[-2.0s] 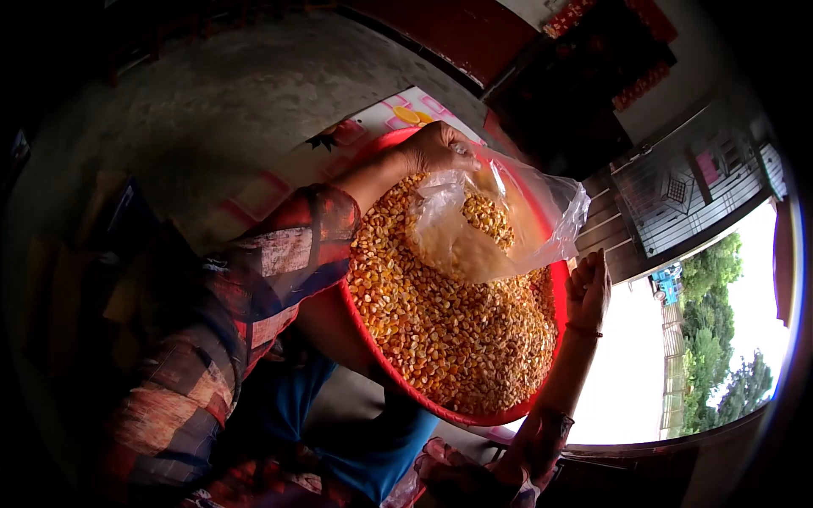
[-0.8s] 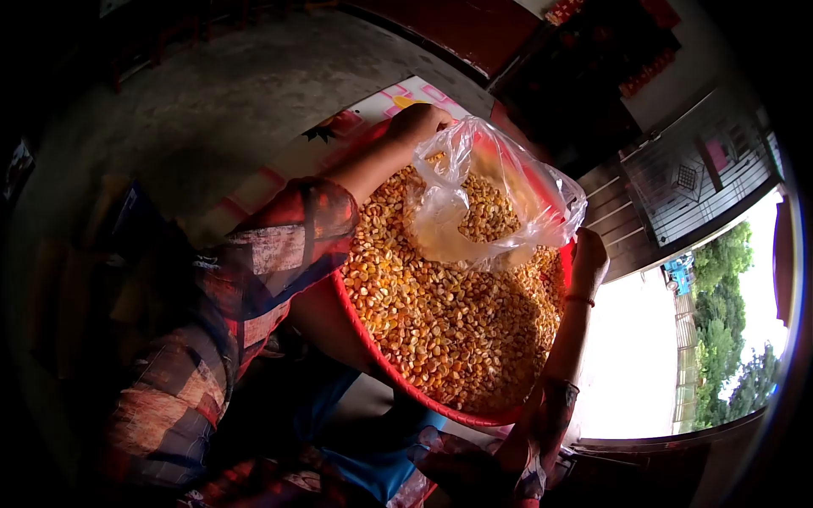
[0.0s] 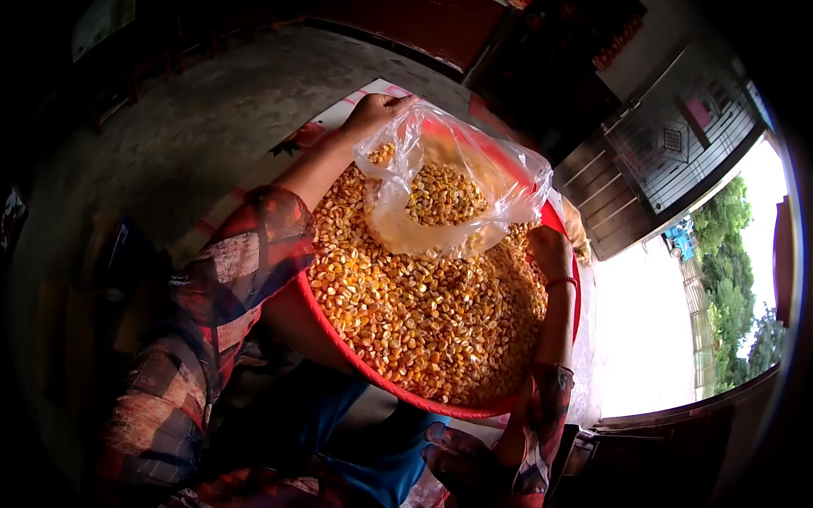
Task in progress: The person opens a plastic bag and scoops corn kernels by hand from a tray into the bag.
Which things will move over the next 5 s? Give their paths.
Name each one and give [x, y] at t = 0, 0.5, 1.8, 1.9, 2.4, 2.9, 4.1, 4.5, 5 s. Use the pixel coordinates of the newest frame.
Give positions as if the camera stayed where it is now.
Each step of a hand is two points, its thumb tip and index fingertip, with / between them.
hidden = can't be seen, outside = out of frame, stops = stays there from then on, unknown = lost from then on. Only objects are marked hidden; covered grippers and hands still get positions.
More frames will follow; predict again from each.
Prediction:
left hand: [415, 97]/[403, 119] [542, 136]/[503, 144] [404, 138]/[414, 155] [410, 130]/[417, 145] [408, 45]/[411, 68] [505, 172]/[488, 179] [390, 126]/[416, 133] [441, 54]/[422, 81] [513, 168]/[483, 173]
right hand: [532, 234]/[530, 235] [524, 237]/[524, 236] [518, 247]/[517, 242] stops

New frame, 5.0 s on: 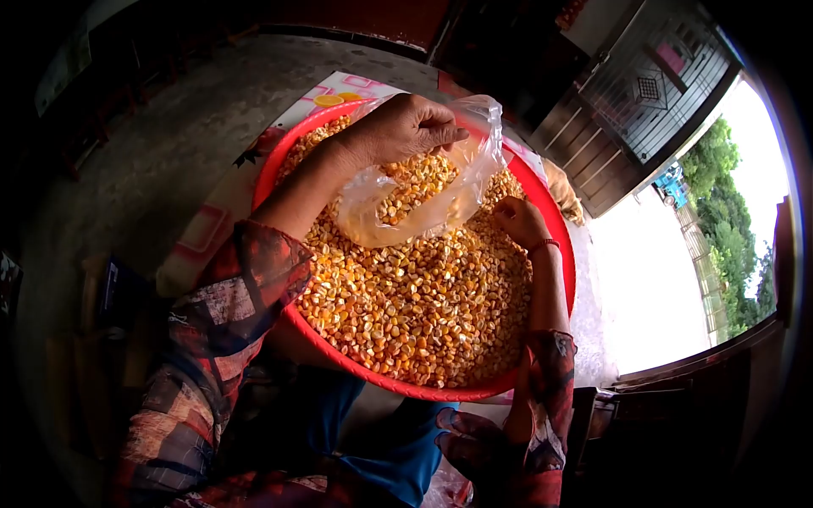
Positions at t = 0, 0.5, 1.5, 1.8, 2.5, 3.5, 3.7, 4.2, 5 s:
left hand: [468, 137]/[439, 148] [405, 73]/[402, 88] [376, 109]/[385, 116] [360, 31]/[350, 63] [385, 82]/[382, 86] [386, 123]/[388, 119] [385, 123]/[388, 122] [361, 45]/[343, 77] [412, 117]/[410, 98]
right hand: [499, 215]/[497, 213] [499, 215]/[497, 214] [498, 216]/[496, 215] [496, 217]/[496, 214] [496, 217]/[496, 214] [497, 219]/[495, 215] [496, 219]/[494, 215] [495, 219]/[495, 216] [483, 187]/[488, 167]

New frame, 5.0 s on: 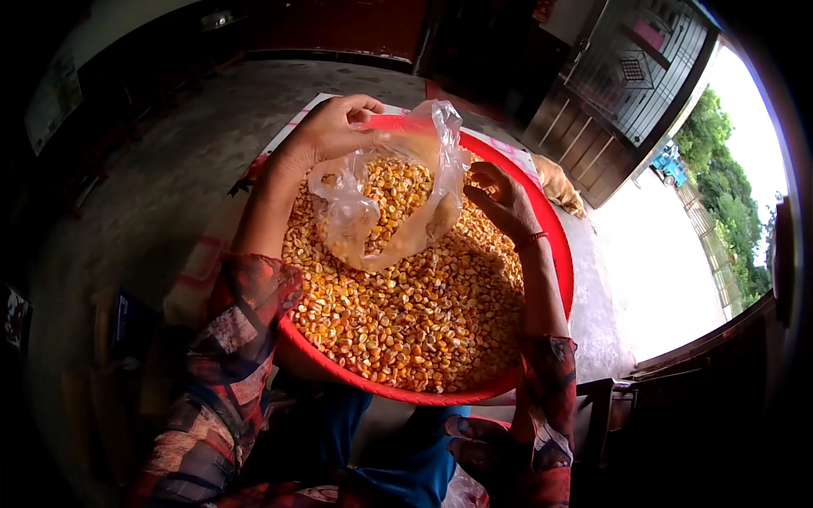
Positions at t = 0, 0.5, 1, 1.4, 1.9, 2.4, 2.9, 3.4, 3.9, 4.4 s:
clear plastic bag: [389, 190] [390, 208] [433, 207] [425, 233] [474, 193] [477, 185] [492, 200] [484, 223] [489, 198] [478, 164]
left hand: [387, 134]/[384, 115] [432, 150]/[444, 137] [398, 208]/[428, 166] [427, 142]/[450, 117] [444, 198]/[446, 179] [440, 166]/[441, 165] [480, 173]/[475, 127] [476, 178]/[480, 172] [461, 182]/[453, 178] [422, 122]/[434, 131]
right hand: [466, 192]/[470, 172] [440, 179]/[443, 178] [497, 156]/[502, 137] [434, 214]/[427, 185] [504, 157]/[499, 149] [572, 152]/[554, 150] [553, 140]/[537, 141] [485, 179]/[458, 179] [563, 169]/[565, 156] [461, 178]/[463, 181]

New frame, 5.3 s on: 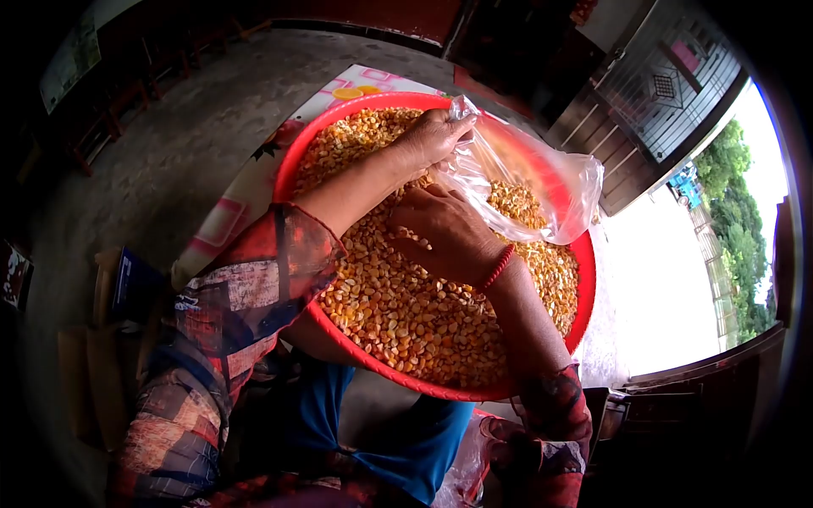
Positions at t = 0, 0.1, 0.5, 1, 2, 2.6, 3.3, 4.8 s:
clear plastic bag: [521, 180] [520, 179] [518, 179] [509, 188] [517, 187] [531, 185] [523, 191] [508, 196]
left hand: [477, 113]/[470, 136] [480, 117]/[470, 141] [480, 118]/[471, 144] [495, 142]/[482, 167] [478, 129]/[471, 155] [482, 128]/[476, 145] [482, 135]/[473, 154] [484, 141]/[470, 165]
right hand: [407, 241]/[401, 225] [402, 250]/[402, 236] [402, 248]/[406, 243] [529, 154]/[521, 160] [404, 259]/[407, 252] [451, 187]/[445, 192] [423, 228]/[426, 218] [516, 164]/[514, 173]

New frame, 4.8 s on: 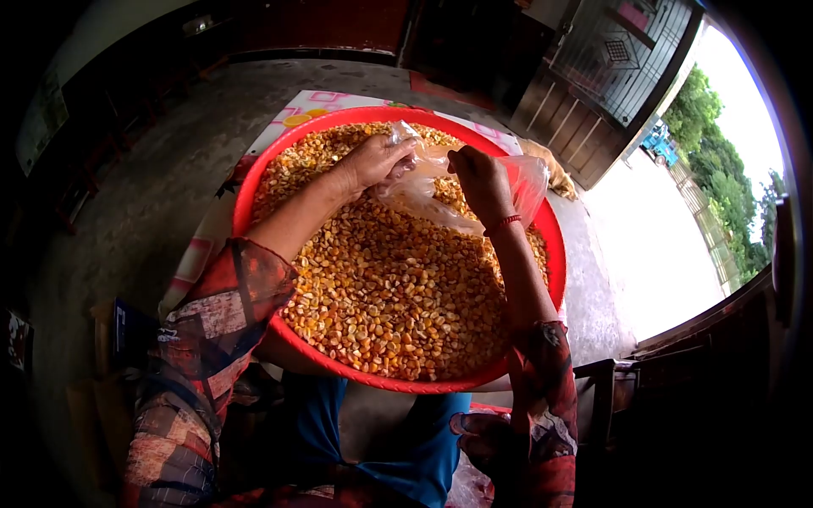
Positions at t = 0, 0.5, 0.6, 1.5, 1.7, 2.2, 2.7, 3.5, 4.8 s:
clear plastic bag: [450, 188] [444, 185] [444, 185] [472, 189] [472, 189] [470, 189] [467, 189] [465, 184] [455, 167]
left hand: [415, 141]/[407, 166] [415, 140]/[409, 161] [416, 143]/[410, 162] [425, 162]/[410, 176] [424, 163]/[409, 176] [426, 171]/[411, 182] [426, 175]/[420, 178] [449, 146]/[443, 144] [408, 110]/[404, 123]
right hand: [452, 155]/[454, 165] [456, 175]/[457, 176] [458, 167]/[455, 173] [352, 265]/[363, 251] [348, 274]/[357, 257] [352, 271]/[357, 266] [349, 266]/[355, 266] [344, 271]/[356, 265] [352, 208]/[341, 195]

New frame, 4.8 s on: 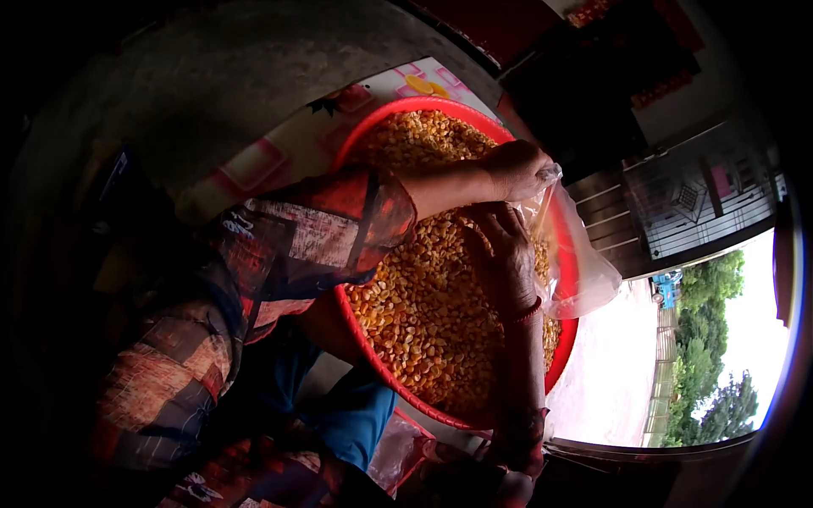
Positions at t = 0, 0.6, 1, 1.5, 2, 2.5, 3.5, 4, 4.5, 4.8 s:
clear plastic bag: [559, 246] [553, 246] [550, 251] [545, 249] [555, 240] [547, 251] [540, 252] [545, 255] [550, 256] [539, 248]
left hand: [559, 176]/[541, 178] [537, 180]/[522, 182] [537, 186]/[526, 182] [536, 190]/[528, 187] [532, 182]/[519, 180] [521, 184]/[516, 181] [528, 187]/[514, 184] stops
right hand: [472, 230]/[470, 211] [462, 260]/[466, 255] [455, 253]/[456, 253] [576, 231]/[563, 238] [507, 260]/[507, 248] [470, 295]/[473, 287] [546, 240]/[547, 239] [446, 285]/[453, 280] [478, 256]/[475, 258] [554, 236]/[548, 244]

